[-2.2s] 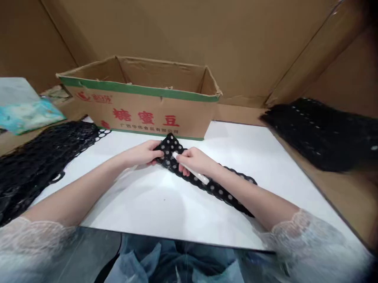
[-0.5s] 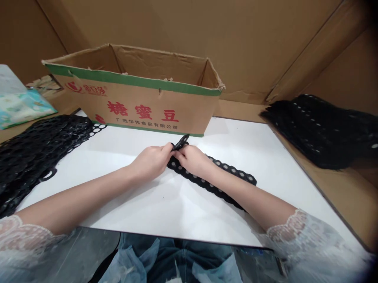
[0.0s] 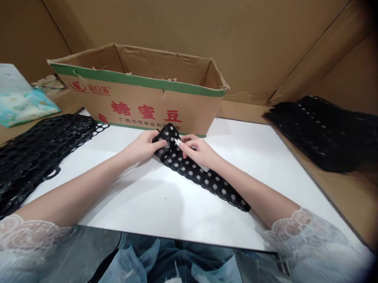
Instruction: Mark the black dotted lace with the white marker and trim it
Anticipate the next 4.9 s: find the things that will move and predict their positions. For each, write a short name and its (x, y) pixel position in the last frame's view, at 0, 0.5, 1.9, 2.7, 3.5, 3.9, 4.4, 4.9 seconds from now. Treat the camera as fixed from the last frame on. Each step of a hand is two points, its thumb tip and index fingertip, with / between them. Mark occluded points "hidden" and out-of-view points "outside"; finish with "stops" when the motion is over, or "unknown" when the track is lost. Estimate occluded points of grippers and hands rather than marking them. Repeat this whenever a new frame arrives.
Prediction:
black dotted lace strip: (197, 174) (194, 177) (195, 180) (213, 182) (204, 183) stops
white marker pen: (190, 155) (179, 151) (174, 151) (195, 161) (185, 159) (185, 159) (183, 157) (192, 158)
left hand: (167, 142)/(165, 145) (161, 146)/(168, 146) (168, 147)/(161, 150) (183, 161)/(180, 160) (176, 157)/(171, 161) (175, 156)/(172, 160) (176, 155)/(171, 161) (174, 155)/(182, 153)
right hand: (182, 144)/(186, 158) (177, 149)/(187, 165) (174, 151)/(183, 166) (196, 163)/(214, 173) (187, 159)/(200, 171) (186, 160)/(198, 173) (184, 157)/(193, 170) (192, 160)/(202, 173)

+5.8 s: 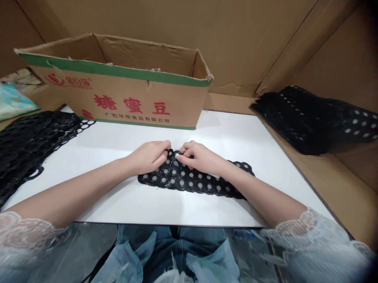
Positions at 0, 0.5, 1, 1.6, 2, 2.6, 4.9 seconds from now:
black dotted lace strip: (190, 178) (188, 176) (189, 175) (188, 178) (189, 168) (193, 162) (214, 158)
white marker pen: (177, 156) (177, 157) (176, 157) (177, 152) (177, 149) (216, 128) (193, 145)
left hand: (166, 152)/(167, 155) (165, 152)/(165, 153) (167, 156)/(162, 156) (170, 161)/(166, 162) (167, 152)/(164, 151) (164, 166)/(164, 156) (164, 165)/(159, 160)
right hand: (178, 157)/(191, 169) (175, 149)/(184, 162) (176, 159)/(190, 169) (175, 156)/(181, 163) (180, 151)/(184, 154) (217, 117)/(204, 114) (179, 150)/(186, 148)

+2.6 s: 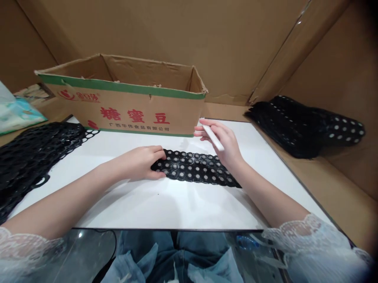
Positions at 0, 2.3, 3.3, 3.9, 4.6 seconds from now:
black dotted lace strip: (192, 167) (212, 163) (216, 165) (213, 163) (189, 173)
white marker pen: (212, 135) (192, 151) (196, 154) (194, 153) (198, 150)
left hand: (164, 171)/(164, 162) (165, 170)/(160, 166) (169, 173)/(170, 171) (173, 173)/(169, 174) (172, 161)/(173, 147)
right hand: (212, 126)/(200, 123) (179, 156)/(185, 154) (185, 160)/(189, 159) (184, 160)/(188, 158) (187, 151)/(192, 153)

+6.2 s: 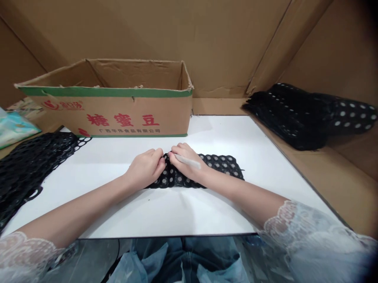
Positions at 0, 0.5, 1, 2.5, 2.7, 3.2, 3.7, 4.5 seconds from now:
black dotted lace strip: (180, 178) (181, 175) (180, 174) (173, 177) (178, 175) (180, 171) (171, 173) (179, 155)
white marker pen: (186, 161) (196, 156) (192, 159) (193, 166) (193, 157) (206, 167) (194, 168) (189, 172)
left hand: (163, 158)/(160, 164) (163, 165)/(160, 165) (163, 164)/(160, 167) (165, 167)/(159, 167) (166, 171)/(159, 176) (165, 170)/(160, 175) (164, 168)/(161, 175) (160, 169)/(155, 175)
right hand: (171, 153)/(176, 161) (175, 158)/(186, 170) (173, 158)/(181, 171) (171, 168)/(181, 178) (173, 162)/(185, 174) (184, 155)/(187, 169) (172, 165)/(182, 177) (170, 166)/(177, 176)

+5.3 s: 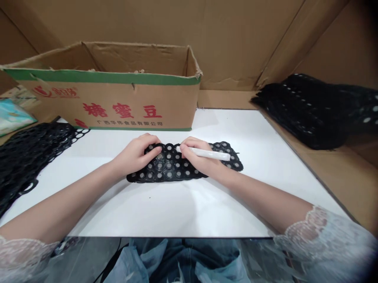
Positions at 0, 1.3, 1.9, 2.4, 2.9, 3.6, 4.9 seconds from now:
black dotted lace strip: (181, 166) (179, 169) (180, 167) (179, 171) (170, 162) (184, 160) (173, 151)
white marker pen: (204, 153) (198, 154) (203, 149) (198, 155) (191, 165) (201, 139) (189, 144)
left hand: (160, 149)/(160, 151) (167, 156)/(158, 159) (165, 153)/(161, 156) (165, 165)/(160, 167) (167, 160)/(164, 164) (165, 176)/(165, 161) (165, 161)/(159, 167)
right hand: (181, 146)/(184, 159) (177, 151)/(184, 163) (181, 154)/(189, 167) (176, 156)/(184, 168) (174, 155)/(177, 162) (183, 142)/(186, 145) (179, 154)/(183, 151)

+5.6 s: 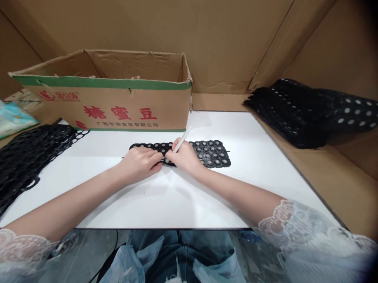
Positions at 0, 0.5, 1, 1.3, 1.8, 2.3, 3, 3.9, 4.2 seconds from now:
black dotted lace strip: (166, 148) (166, 148) (173, 150) (173, 150) (173, 149) (178, 155) (176, 158) (175, 161) (178, 159)
white marker pen: (180, 142) (180, 144) (189, 143) (190, 142) (185, 144) (200, 134) (191, 143) (184, 146) (196, 141)
left hand: (159, 160)/(154, 164) (158, 159)/(154, 162) (166, 164)/(163, 161) (167, 162)/(160, 165) (168, 161)/(161, 165) (164, 141)/(162, 141) (168, 143)/(168, 142) (170, 146)/(169, 150) (167, 142)/(167, 147)
right hand: (171, 152)/(175, 151) (171, 153)/(175, 151) (180, 151)/(183, 150) (180, 150)/(183, 150) (179, 152)/(180, 148) (184, 134)/(191, 137) (179, 142)/(182, 149) (175, 143)/(178, 149) (184, 141)/(188, 149)

